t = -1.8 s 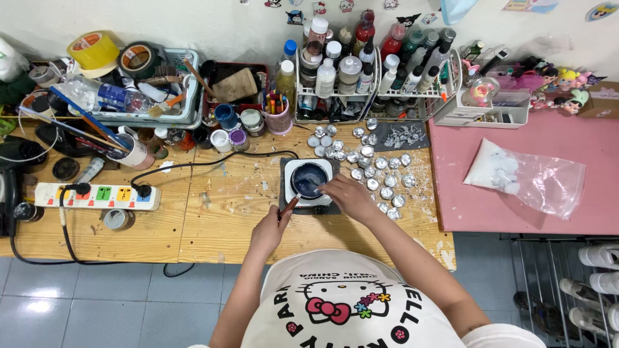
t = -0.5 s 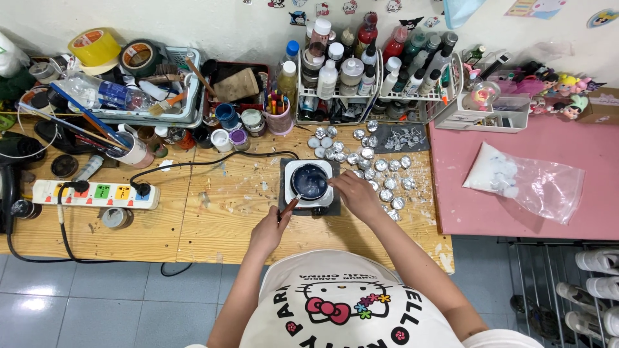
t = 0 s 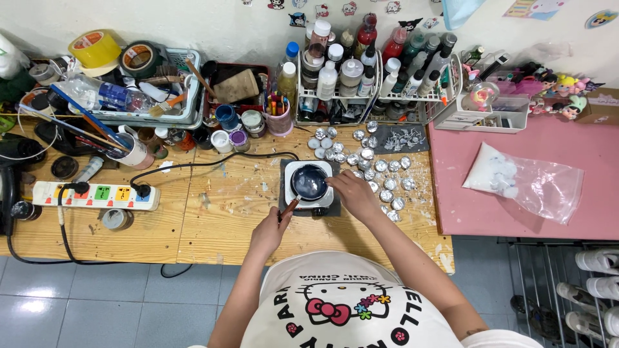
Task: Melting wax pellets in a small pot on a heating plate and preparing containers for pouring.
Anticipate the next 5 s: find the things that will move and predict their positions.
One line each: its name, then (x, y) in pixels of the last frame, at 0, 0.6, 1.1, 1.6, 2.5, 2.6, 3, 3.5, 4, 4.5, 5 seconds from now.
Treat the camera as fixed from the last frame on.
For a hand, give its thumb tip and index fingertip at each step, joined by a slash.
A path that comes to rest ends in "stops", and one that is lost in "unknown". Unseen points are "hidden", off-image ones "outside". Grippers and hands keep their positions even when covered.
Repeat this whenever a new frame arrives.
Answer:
right hand: (335, 189)/(329, 181) (330, 194)/(324, 187) (330, 194)/(328, 188) (334, 190)/(330, 185) (332, 191)/(330, 185) (334, 188)/(330, 182) (332, 187)/(329, 182) (331, 185)/(328, 179) (333, 184)/(330, 181) (343, 180)/(339, 177) (329, 194)/(322, 186)

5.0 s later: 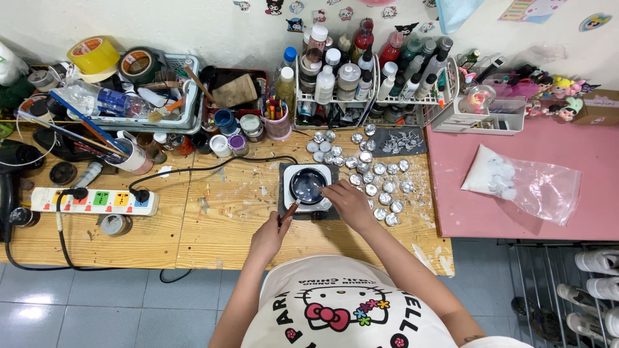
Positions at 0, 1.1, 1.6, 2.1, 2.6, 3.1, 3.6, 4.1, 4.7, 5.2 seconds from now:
right hand: (328, 198)/(321, 190) (335, 185)/(331, 185) (330, 192)/(327, 186) (342, 184)/(335, 184) (331, 197)/(324, 188) (332, 202)/(326, 194) (329, 201)/(322, 194) (324, 203)/(318, 194) (325, 200)/(320, 193) (326, 196)/(326, 191)

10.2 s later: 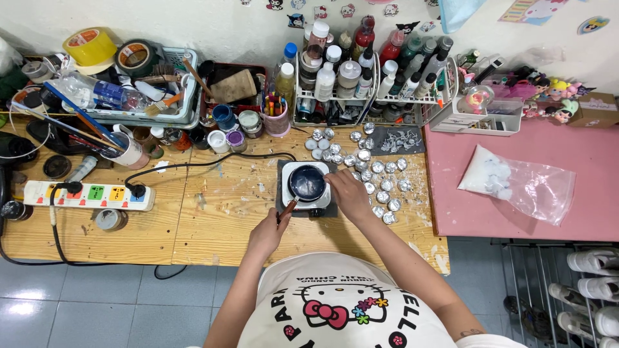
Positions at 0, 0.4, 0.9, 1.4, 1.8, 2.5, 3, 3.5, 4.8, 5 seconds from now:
small metal stirring spoon: (322, 180) (324, 185) (326, 179) (321, 187) (326, 189) (314, 186) (319, 193) (322, 190) (311, 187) (311, 192)
right hand: (329, 184)/(327, 178) (333, 181)/(332, 180) (340, 176)/(335, 176) (329, 191)/(327, 186) (338, 182)/(334, 185) (320, 191)/(320, 185) (331, 201)/(325, 194) (332, 193)/(331, 189) (319, 200)/(313, 189) (325, 204)/(317, 198)

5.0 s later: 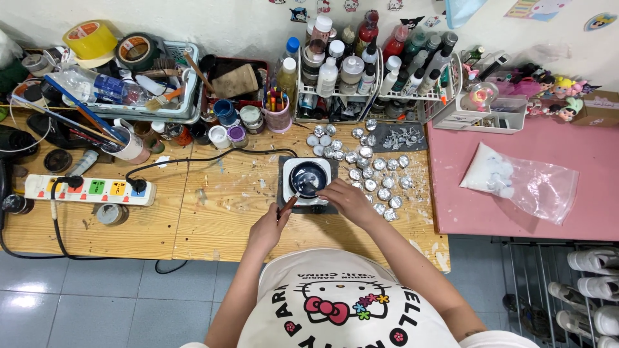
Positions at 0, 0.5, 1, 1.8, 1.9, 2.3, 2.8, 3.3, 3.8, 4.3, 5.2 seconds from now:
small metal stirring spoon: (313, 189) (312, 183) (321, 176) (318, 162) (319, 163) (324, 182) (324, 167) (323, 171) (313, 189) (309, 189) (319, 173)
right hand: (327, 201)/(319, 194) (321, 198)/(314, 191) (326, 179)/(330, 177) (331, 166)/(326, 160) (335, 165)/(330, 159) (338, 186)/(334, 181) (336, 173)/(330, 168) (329, 178)/(329, 172) (332, 199)/(319, 198) (328, 200)/(314, 198) (329, 180)/(324, 173)

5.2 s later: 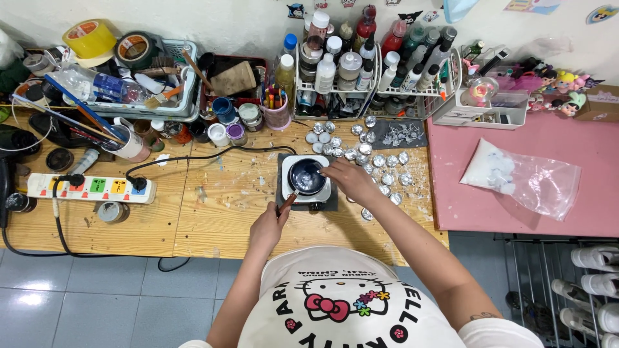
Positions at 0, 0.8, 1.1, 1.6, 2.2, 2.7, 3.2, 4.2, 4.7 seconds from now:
small metal stirring spoon: (318, 171) (318, 182) (314, 177) (320, 176) (321, 175) (315, 184) (321, 178) (315, 180) (321, 173)
right hand: (328, 178)/(323, 171) (329, 192)/(326, 186) (322, 187)/(317, 178) (332, 187)/(326, 179) (328, 181)/(328, 174) (326, 187)/(325, 183) (334, 186)/(333, 181) (326, 188)/(320, 181) (331, 180)/(328, 173)

